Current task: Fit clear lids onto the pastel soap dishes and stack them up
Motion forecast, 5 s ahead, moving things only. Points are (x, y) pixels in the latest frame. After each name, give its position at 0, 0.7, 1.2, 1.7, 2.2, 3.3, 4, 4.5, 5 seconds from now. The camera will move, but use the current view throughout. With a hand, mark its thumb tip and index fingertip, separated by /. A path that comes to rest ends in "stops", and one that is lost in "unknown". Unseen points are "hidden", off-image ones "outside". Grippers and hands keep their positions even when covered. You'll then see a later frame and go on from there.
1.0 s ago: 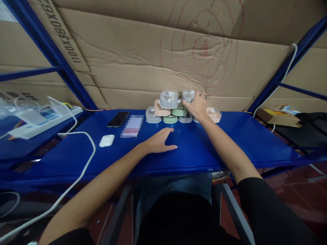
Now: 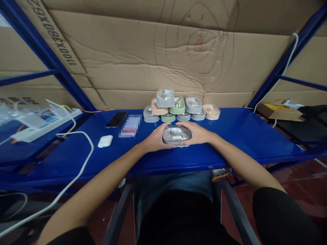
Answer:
gray soap dish: (176, 136) (176, 133) (164, 124) (165, 123) (177, 137) (178, 140) (176, 139) (237, 128) (223, 111)
clear lid: (176, 132) (194, 124) (193, 125) (192, 125) (193, 124) (180, 130) (176, 134) (237, 125) (223, 107)
cream soap dish base: hidden (177, 142) (177, 142) (177, 142) (177, 142) (181, 148) hidden hidden hidden
left hand: (175, 147)/(172, 123) (173, 138)/(174, 135) (166, 131)/(163, 128) (166, 130)/(161, 127) (175, 146)/(174, 138) (176, 152)/(171, 121) (175, 149)/(173, 126) (175, 146)/(173, 126) (175, 146)/(174, 128)
right hand: (180, 146)/(174, 125) (195, 134)/(191, 121) (196, 136)/(190, 122) (193, 136)/(190, 121) (193, 136)/(190, 122) (179, 142)/(176, 124) (177, 146)/(173, 127) (236, 129)/(241, 119) (226, 107)/(228, 105)

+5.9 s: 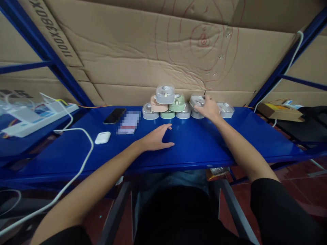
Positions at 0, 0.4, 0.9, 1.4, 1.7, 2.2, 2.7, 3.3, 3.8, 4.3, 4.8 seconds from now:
gray soap dish: (197, 103) (184, 126) (179, 134) (177, 133) (164, 123) (169, 122) (178, 137) (177, 137) (235, 129) (237, 120) (238, 111)
clear lid: (197, 100) (185, 122) (180, 129) (195, 120) (194, 122) (195, 123) (195, 123) (179, 132) (236, 126) (237, 116) (238, 107)
left hand: (175, 144)/(174, 126) (174, 140)/(169, 117) (175, 146)/(172, 121) (173, 139)/(175, 135) (164, 128)/(163, 126) (167, 130)/(165, 126) (175, 149)/(176, 126) (175, 149)/(171, 121) (175, 144)/(172, 123) stops
right hand: (195, 106)/(203, 98) (194, 135)/(185, 118) (183, 141)/(176, 124) (192, 124)/(192, 119) (194, 131)/(192, 119) (193, 132)/(191, 119) (193, 131)/(193, 118) (178, 146)/(172, 127) (235, 132)/(237, 121) unknown

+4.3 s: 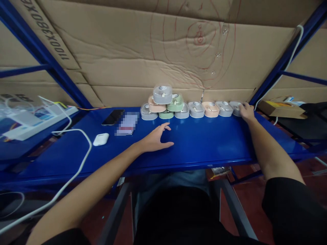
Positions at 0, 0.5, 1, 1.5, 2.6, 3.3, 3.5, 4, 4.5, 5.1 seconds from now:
gray soap dish: (236, 119) (237, 109) stops
gray soap dish: (196, 110) (196, 110) (201, 126) (175, 141) (161, 124) (178, 139) (177, 136) (176, 137) (177, 137) (174, 135)
clear lid: (237, 115) (237, 105) stops
clear lid: (196, 106) (196, 106) (201, 122) (176, 139) (202, 124) (202, 124) (202, 124) (202, 124) (196, 123) (174, 132)
cream soap dish base: hidden hidden hidden hidden (176, 142) (179, 149) (179, 147) (180, 146) (181, 146) (182, 144)
left hand: (173, 143)/(171, 124) (173, 143)/(171, 124) (173, 144)/(172, 125) (173, 156)/(175, 124) (163, 132)/(159, 127) (173, 152)/(176, 131) (174, 150)/(173, 126) (173, 149)/(172, 129) (175, 149)/(174, 129) (175, 146)/(168, 118)

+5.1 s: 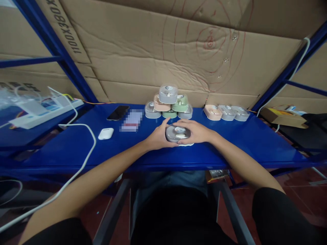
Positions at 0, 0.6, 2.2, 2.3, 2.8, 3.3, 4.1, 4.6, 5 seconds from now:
gray soap dish: (178, 135) (190, 128) (200, 111) stops
gray soap dish: (168, 95) (168, 95) hidden (164, 90) (183, 131) (180, 136) (167, 122) (167, 123) (182, 135)
clear lid: (179, 131) (191, 125) (200, 107) stops
clear lid: (168, 90) (168, 90) hidden (165, 86) (185, 127) (200, 121) (197, 125) stops
left hand: (178, 145)/(172, 117) (176, 143)/(172, 121) (176, 143)/(174, 124) (176, 142)/(173, 123) (176, 142)/(172, 116) (175, 147)/(179, 128) (166, 129)/(163, 126) (166, 131)/(163, 125) (174, 146)/(176, 137)
right hand: (178, 144)/(170, 126) (189, 134)/(191, 121) unknown

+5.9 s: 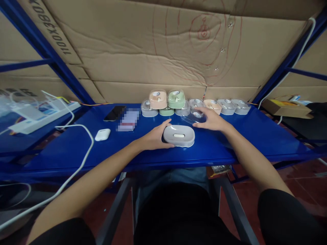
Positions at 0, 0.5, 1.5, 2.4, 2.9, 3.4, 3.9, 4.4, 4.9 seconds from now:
gray soap dish: (179, 135) (178, 134) (235, 98) (237, 100) stops
green soap dish: (176, 100) (176, 100) (176, 100) (174, 99) (180, 109) (178, 129) (174, 135) (176, 134) (161, 119)
clear lid: (195, 116) (179, 130) (235, 95) stops
clear lid: (176, 95) (176, 95) (176, 95) (174, 95) (182, 105) (181, 124) (188, 122) stops
left hand: (175, 147)/(173, 119) (175, 147)/(172, 119) (173, 141)/(173, 128) (173, 142)/(173, 128) (173, 136)/(171, 119) (172, 136)/(171, 127) (172, 145)/(176, 132) (173, 142)/(176, 135) (163, 126)/(157, 123)
right hand: (192, 127)/(190, 111) (181, 144)/(173, 125) (230, 101)/(243, 94) (178, 108)/(173, 96) (191, 117)/(183, 110) (192, 125)/(185, 123) (191, 130)/(185, 118) (192, 136)/(186, 119) (183, 129)/(186, 118)

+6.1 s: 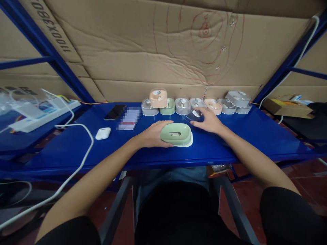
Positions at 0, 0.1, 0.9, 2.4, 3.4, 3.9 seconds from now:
green soap dish: (176, 133) (176, 132) (180, 135) (178, 134) (216, 98) (224, 99)
clear lid: (195, 115) (194, 115) (196, 112) (179, 130) (217, 94) (223, 94)
left hand: (173, 146)/(174, 123) (174, 144)/(173, 122) (176, 147)/(177, 125) (175, 146)/(174, 123) (172, 136)/(170, 118) (172, 136)/(170, 119)
right hand: (189, 123)/(192, 110) (189, 123)/(190, 108) (189, 120)/(192, 106) (182, 149)/(173, 126) (212, 99)/(222, 93) (198, 104)/(204, 92)

